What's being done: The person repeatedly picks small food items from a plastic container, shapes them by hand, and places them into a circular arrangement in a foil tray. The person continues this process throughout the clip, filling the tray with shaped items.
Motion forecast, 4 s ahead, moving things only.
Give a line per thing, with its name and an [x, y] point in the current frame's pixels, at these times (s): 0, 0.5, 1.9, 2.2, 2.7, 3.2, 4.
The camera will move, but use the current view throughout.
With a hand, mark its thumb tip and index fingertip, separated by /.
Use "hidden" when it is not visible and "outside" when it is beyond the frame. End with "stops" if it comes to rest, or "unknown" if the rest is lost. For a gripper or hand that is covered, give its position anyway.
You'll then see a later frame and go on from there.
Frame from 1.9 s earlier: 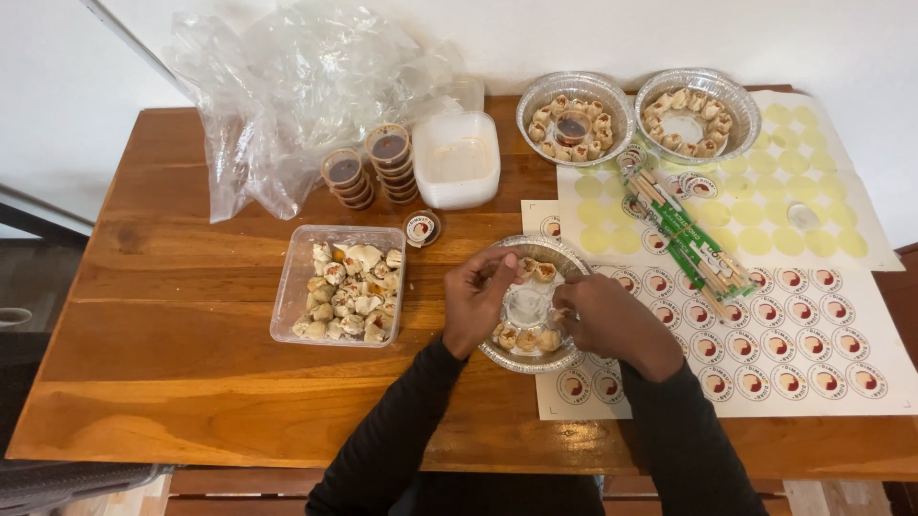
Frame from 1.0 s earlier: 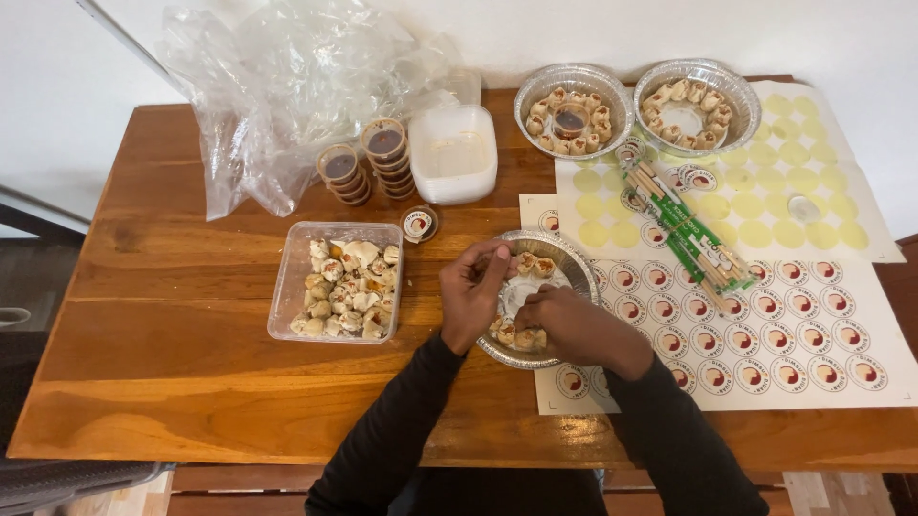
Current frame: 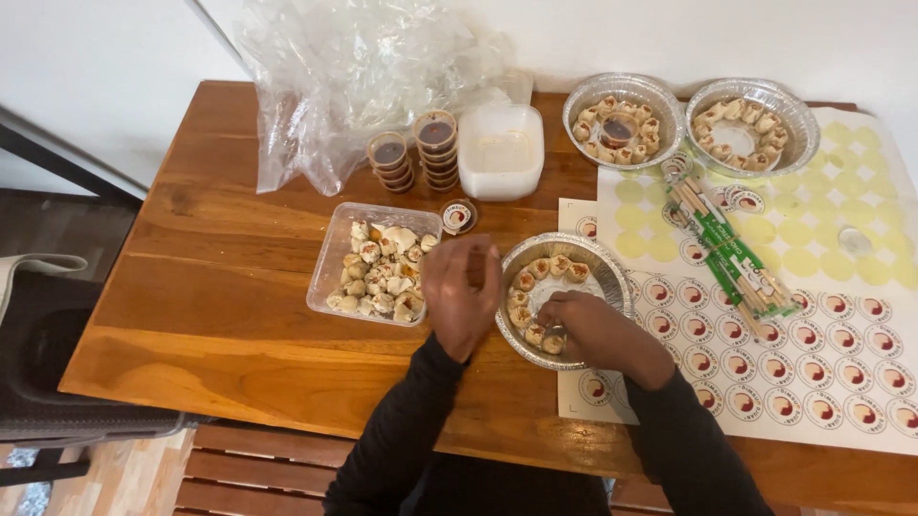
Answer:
small pale dumpling with reddish filling: hidden hidden hidden [505, 251] [559, 252] [566, 248] [568, 246]
clear square plastic container of dumplings: [376, 264] [388, 256] [402, 249] [397, 244] stops
left hand: [492, 245]/[486, 240] [446, 270]/[458, 261] [362, 263]/[374, 256] [509, 256]/[508, 240] [561, 258]/[553, 243] [562, 263]/[554, 252] [556, 259]/[560, 247]
right hand: [564, 345]/[545, 327] [563, 342]/[546, 329] [556, 329]/[546, 329] [565, 268]/[546, 257] [582, 255]/[572, 245] [568, 265]/[575, 250] [568, 257]/[583, 246]

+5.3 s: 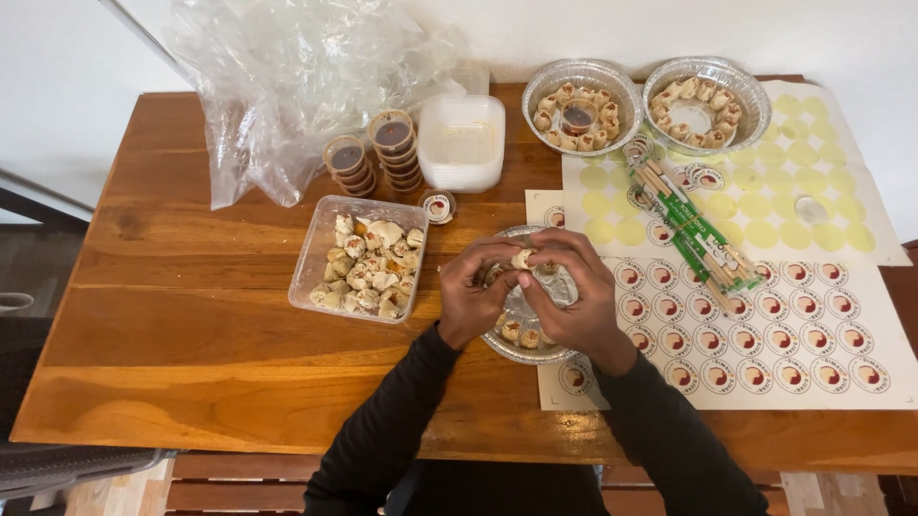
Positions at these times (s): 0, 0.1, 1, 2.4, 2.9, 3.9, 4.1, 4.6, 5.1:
right hand: [522, 274]/[528, 258] [522, 272]/[530, 259] [531, 280]/[542, 257] [541, 275]/[552, 253] [526, 282]/[541, 250] [525, 271]/[529, 237] [534, 266]/[532, 242] [535, 267]/[534, 246] [534, 282]/[531, 264]

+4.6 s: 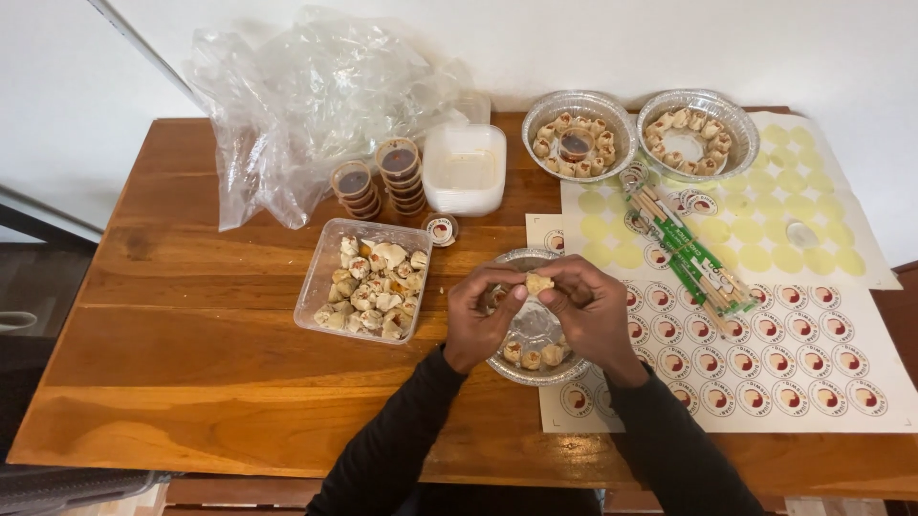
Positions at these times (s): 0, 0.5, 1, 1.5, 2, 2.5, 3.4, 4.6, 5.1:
small pale dumpling with reddish filling: [538, 284] [531, 300] [529, 301] [526, 303] [527, 287] [519, 283] [522, 281] [528, 278] [533, 284]
left hand: [526, 285]/[526, 276] [521, 293]/[521, 286] [524, 301]/[520, 291] [520, 298]/[515, 291] [525, 291]/[522, 271] [512, 282]/[511, 267] [516, 281]/[519, 263] [524, 290]/[515, 271] [532, 296]/[526, 273]
right hand: [538, 291]/[537, 271] [536, 306]/[533, 288] [531, 312]/[530, 291] [528, 313]/[531, 294] [526, 297]/[531, 268] [530, 291]/[531, 279] [534, 292]/[533, 278] [550, 275]/[547, 254] [536, 287]/[530, 267]

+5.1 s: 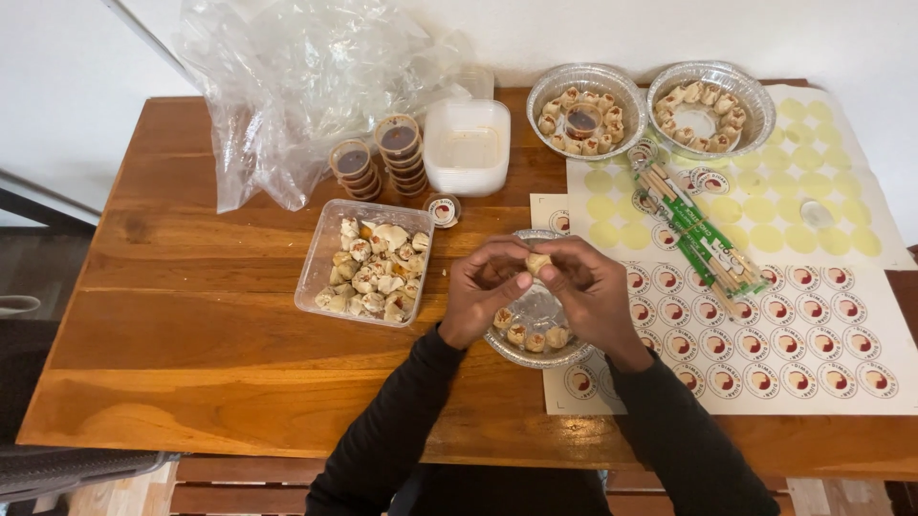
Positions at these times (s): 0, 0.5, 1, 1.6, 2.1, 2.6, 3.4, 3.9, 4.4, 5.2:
small pale dumpling with reddish filling: [536, 264] [536, 274] [537, 268] [511, 310] [505, 312] [496, 317] [496, 316] [491, 314] stops
left hand: [536, 277]/[529, 253] [526, 267]/[526, 259] [522, 262]/[525, 249] [515, 271]/[508, 249] [530, 278]/[514, 252] [533, 275]/[511, 253] [532, 278]/[511, 253] [524, 265]/[513, 252] [526, 272]/[510, 254] [531, 274]/[509, 255]
right hand: [540, 267]/[533, 246] [538, 275]/[535, 254] [538, 271]/[535, 248] [504, 317]/[504, 298] [499, 321]/[495, 305] [493, 329]/[487, 303] [488, 334]/[491, 306] [484, 323]/[485, 307] [485, 326]/[490, 290] [483, 319]/[482, 304]

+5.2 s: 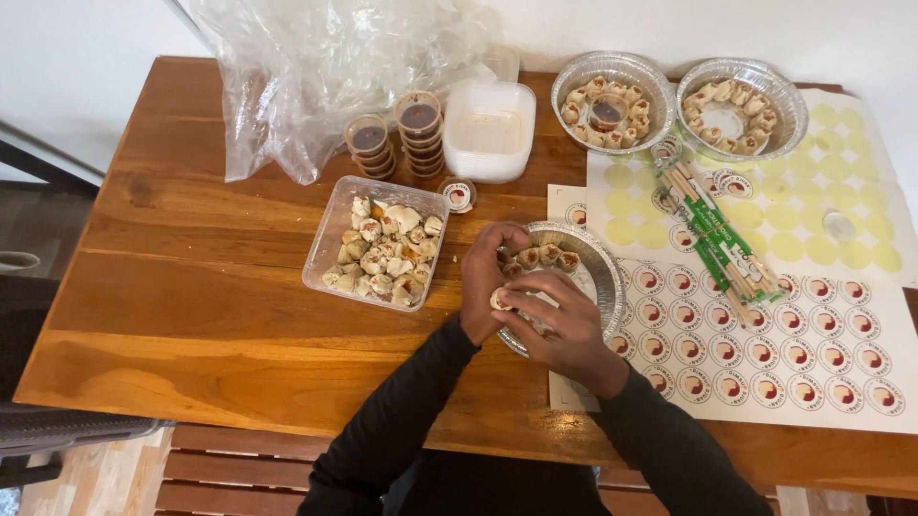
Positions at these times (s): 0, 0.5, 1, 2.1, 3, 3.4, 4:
right hand: [494, 309]/[496, 294] [497, 306]/[499, 301] [498, 307]/[501, 302] [495, 317]/[489, 311] [495, 318]/[499, 298] [496, 315]/[500, 298] [499, 315]/[504, 307]

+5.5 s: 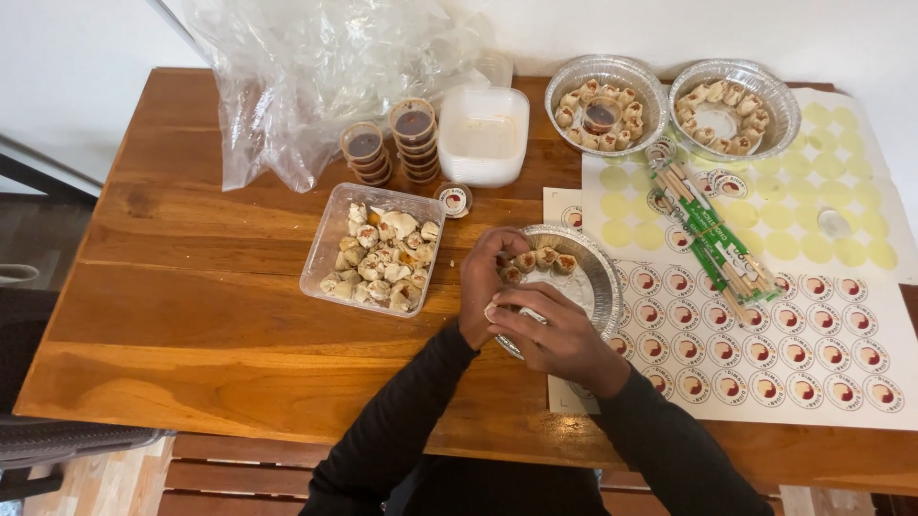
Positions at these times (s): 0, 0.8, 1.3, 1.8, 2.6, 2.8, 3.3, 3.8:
small pale dumpling with reddish filling: [492, 311] [494, 306] [493, 309] [493, 311] [493, 310] [505, 306] [588, 245] [598, 224]
left hand: [530, 262]/[522, 251] [539, 265]/[523, 249] [534, 263]/[524, 250] [543, 268]/[526, 251] [538, 271]/[523, 251] [505, 269]/[514, 240] [492, 248]/[500, 231] [497, 237]/[521, 218]
right hand: [492, 318]/[482, 315] [502, 312]/[491, 315] [495, 319]/[491, 315] [494, 319]/[494, 318] [493, 321]/[494, 320] [502, 321]/[512, 307] [587, 248]/[607, 230] [603, 222]/[618, 206]

